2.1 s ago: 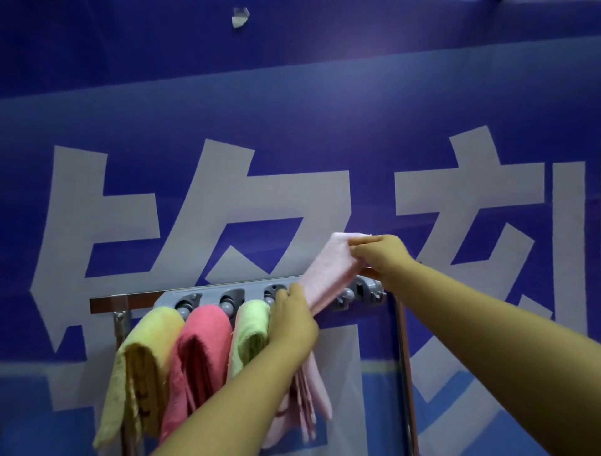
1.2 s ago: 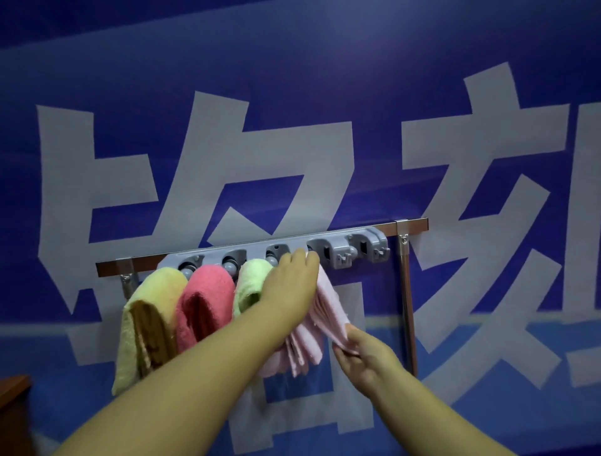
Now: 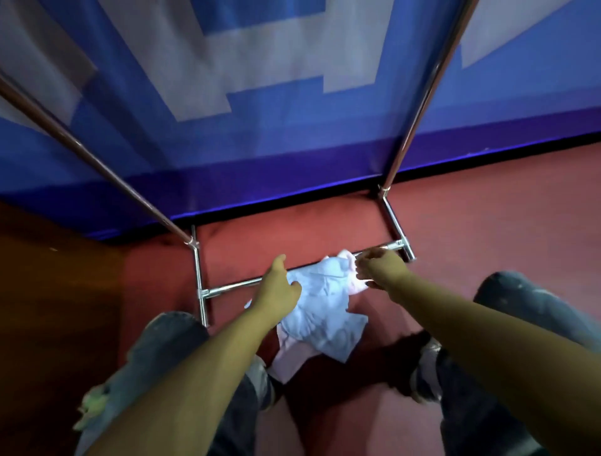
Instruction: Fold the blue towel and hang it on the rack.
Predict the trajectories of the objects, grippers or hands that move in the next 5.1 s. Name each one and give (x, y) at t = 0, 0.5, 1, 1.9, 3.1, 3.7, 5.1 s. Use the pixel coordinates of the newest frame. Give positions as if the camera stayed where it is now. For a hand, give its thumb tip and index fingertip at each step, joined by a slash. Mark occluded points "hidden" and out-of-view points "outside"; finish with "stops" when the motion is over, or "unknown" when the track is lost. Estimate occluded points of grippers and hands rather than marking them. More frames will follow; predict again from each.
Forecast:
light blue towel: (319, 306) (311, 295) (310, 302) outside hidden hidden hidden
left hand: (295, 283)/(281, 256) (299, 302)/(300, 291) (302, 300)/(292, 289) (297, 319)/(349, 300) unknown
right hand: (360, 265)/(357, 265) (340, 282)/(346, 268) (333, 274)/(332, 272) (346, 286)/(358, 269) unknown

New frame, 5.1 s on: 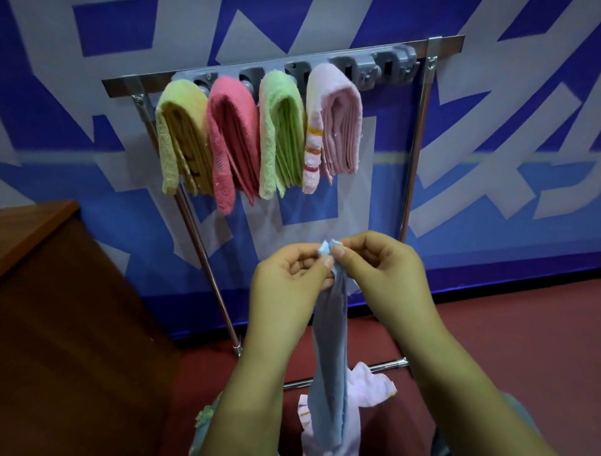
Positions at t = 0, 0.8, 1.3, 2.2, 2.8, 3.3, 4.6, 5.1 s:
light blue towel: (331, 348) (342, 336) (345, 324) (332, 314) (339, 325) (339, 332) (333, 329) (329, 319)
left hand: (327, 258)/(332, 248) (315, 256)/(314, 237) (340, 313)/(337, 276) (258, 239)/(254, 202) (264, 234)/(258, 243) (322, 238)/(325, 244) (315, 267)/(307, 241) (315, 239)/(292, 239)
right hand: (335, 246)/(330, 249) (337, 234)/(338, 242) (363, 216)/(358, 225) (405, 209)/(401, 213) (385, 214)/(385, 225) (337, 232)/(336, 238) (342, 244)/(334, 241) (352, 221)/(347, 220)

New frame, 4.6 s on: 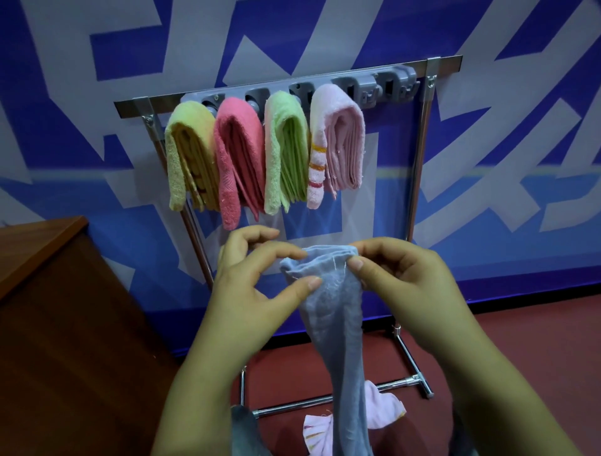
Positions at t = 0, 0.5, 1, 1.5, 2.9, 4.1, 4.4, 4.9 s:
light blue towel: (341, 348) (336, 338) (334, 349) (335, 356) (335, 332) (325, 340) (326, 337) (316, 334)
left hand: (321, 284)/(313, 258) (321, 255)/(298, 255) (327, 252)/(328, 219) (344, 258)/(337, 252) (310, 232)/(304, 225) (312, 227)/(301, 219) (307, 221)/(297, 213) (315, 207)/(308, 201)
right hand: (348, 260)/(340, 257) (357, 237)/(353, 236) (347, 242)/(340, 239) (344, 330)/(337, 313) (352, 330)/(358, 331) (334, 344)/(339, 346) (349, 344)/(357, 347) (347, 374)/(312, 372)

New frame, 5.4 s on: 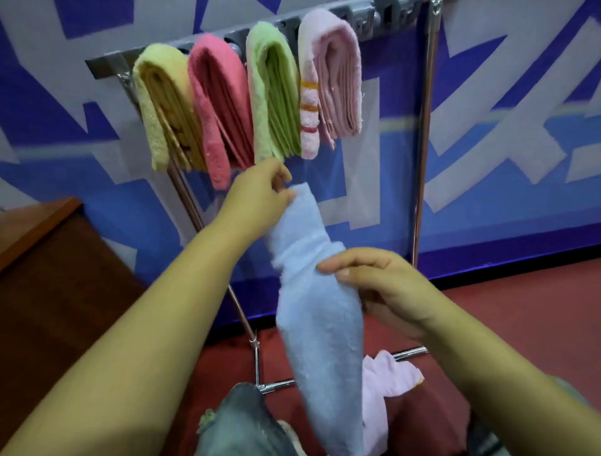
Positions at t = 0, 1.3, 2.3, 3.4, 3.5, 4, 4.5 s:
light blue towel: (319, 324) (339, 376) (339, 344) (341, 309) (342, 305) (355, 305) (342, 284)
left hand: (293, 190)/(288, 183) (311, 274)/(302, 229) (312, 255)/(294, 202) (301, 231)/(271, 197) (295, 228)/(266, 196) (303, 215)/(279, 180) (326, 190)/(314, 136)
right hand: (331, 283)/(323, 286) (348, 302)/(333, 269) (341, 273)/(325, 237) (372, 227)/(335, 185) (374, 230)/(337, 182) (374, 230)/(348, 179) (366, 236)/(345, 207)

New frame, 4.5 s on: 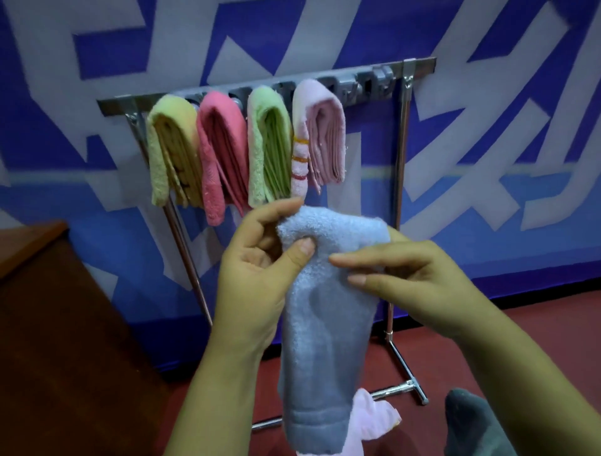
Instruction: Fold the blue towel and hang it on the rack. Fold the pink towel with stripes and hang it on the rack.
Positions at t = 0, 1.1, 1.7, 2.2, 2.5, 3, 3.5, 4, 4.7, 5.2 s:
light blue towel: hidden (409, 95) (352, 2) (376, 58) (375, 87) (388, 99) (374, 104) hidden hidden hidden
pink towel with stripes: (364, 421) (364, 421) (364, 421) (364, 421) (364, 421) (364, 421) (364, 421) (364, 421) (344, 427) (342, 411)
left hand: (314, 244)/(307, 205) (425, 92)/(384, 68) (358, 71)/(318, 50) (349, 97)/(354, 82) (355, 95)/(364, 79) (348, 96)/(360, 81) (351, 170)/(342, 160) (331, 367)/(321, 351) (331, 429)/(332, 436) (320, 387)/(329, 406)
right hand: (346, 284)/(329, 260) (383, 18)/(361, 8) outside (429, 32)/(422, 25) (433, 104)/(428, 96) (398, 158)/(394, 158) (374, 166)/(370, 163) (367, 335)/(366, 335) (343, 417)/(343, 415) (331, 399)/(330, 396)

